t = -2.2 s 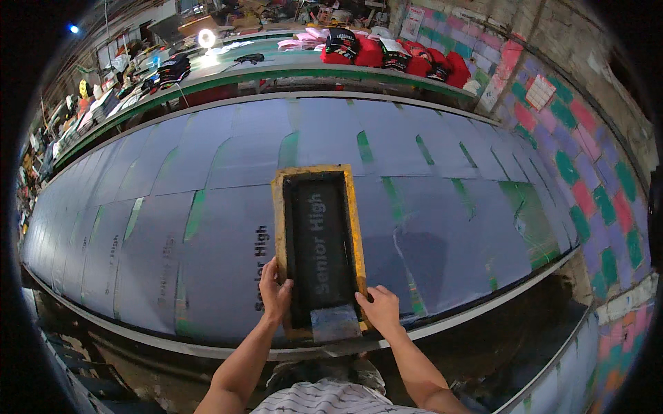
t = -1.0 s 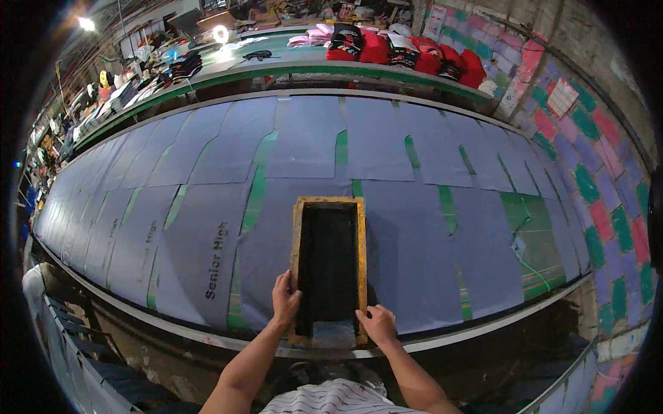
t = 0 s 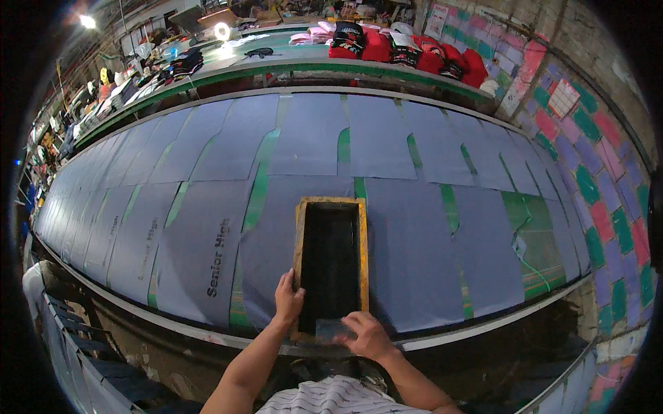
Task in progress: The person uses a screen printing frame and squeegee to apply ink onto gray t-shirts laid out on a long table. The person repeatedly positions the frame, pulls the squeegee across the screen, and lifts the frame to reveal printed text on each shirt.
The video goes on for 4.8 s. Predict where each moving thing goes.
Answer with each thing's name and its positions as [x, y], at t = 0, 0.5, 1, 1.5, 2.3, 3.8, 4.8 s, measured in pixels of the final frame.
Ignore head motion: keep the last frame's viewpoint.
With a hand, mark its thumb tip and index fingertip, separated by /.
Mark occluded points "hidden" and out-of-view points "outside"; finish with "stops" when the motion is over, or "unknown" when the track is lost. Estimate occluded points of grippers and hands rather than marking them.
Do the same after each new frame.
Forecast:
yellow wooden screen printing frame: [331, 269] [332, 268] [332, 268] [333, 269] [333, 268] [333, 263] [434, 261]
small gray squeegee: [335, 331] [334, 322] [333, 306] [334, 224] [334, 233] [445, 320] [445, 320]
left hand: [300, 290]/[292, 269] [302, 289]/[294, 268] [301, 291]/[294, 270] [302, 292]/[295, 271] [304, 292]/[295, 272] [300, 289]/[294, 266] [409, 286]/[403, 266]
right hand: [341, 334]/[346, 319] [345, 328]/[340, 320] [343, 313]/[338, 305] [343, 228]/[340, 226] [342, 234]/[340, 232] [361, 308]/[372, 302] [458, 295]/[463, 292]

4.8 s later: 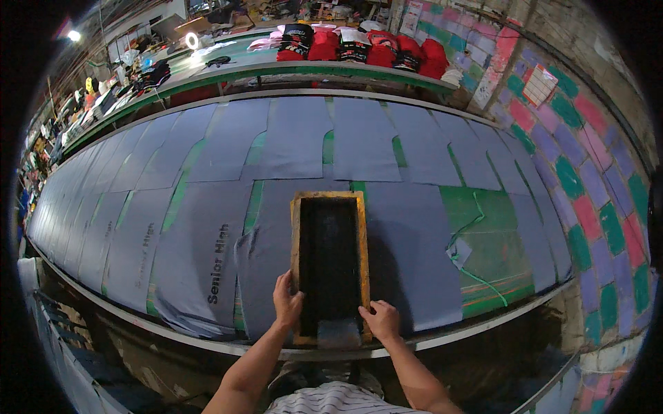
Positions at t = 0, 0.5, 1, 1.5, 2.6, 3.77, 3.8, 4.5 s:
small gray squeegee: [338, 333] [338, 333] [338, 333] [335, 336] [334, 244] [334, 308] [334, 312] [331, 301]
right hand: [360, 308]/[370, 305] [360, 313]/[369, 309] [358, 312]/[369, 308] [344, 346]/[339, 334] [344, 248]/[337, 242] [344, 311]/[340, 306] [345, 316]/[340, 311] [347, 297]/[331, 296]

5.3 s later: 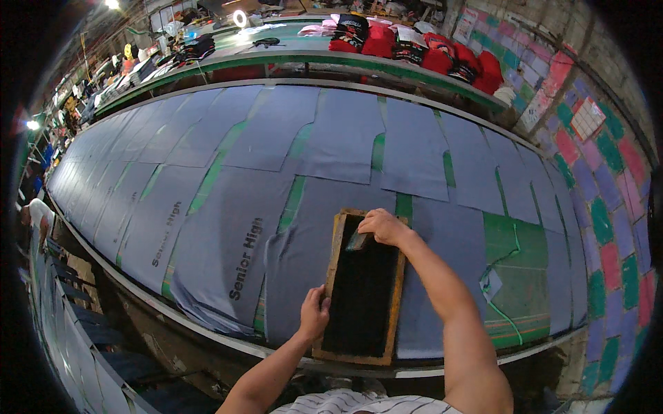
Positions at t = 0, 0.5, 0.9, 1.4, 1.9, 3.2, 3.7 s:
yellow wooden screen printing frame: [362, 287] [363, 286] [364, 286] [364, 288] [363, 285] [453, 290] [459, 294]
small gray squeegee: [359, 238] [369, 246] [363, 305] [357, 350] [471, 350] stops
left hand: [328, 299]/[325, 287] [328, 298]/[326, 287] [329, 296]/[326, 284] [332, 297]/[326, 282] [325, 303]/[321, 282] [426, 314]/[425, 293] [429, 315]/[427, 295]
right hand: [377, 234]/[362, 232] [382, 250]/[380, 247] [377, 312]/[373, 308] [364, 364]/[363, 350] [383, 326]/[393, 325] [492, 310]/[491, 308] [478, 324]/[482, 316]

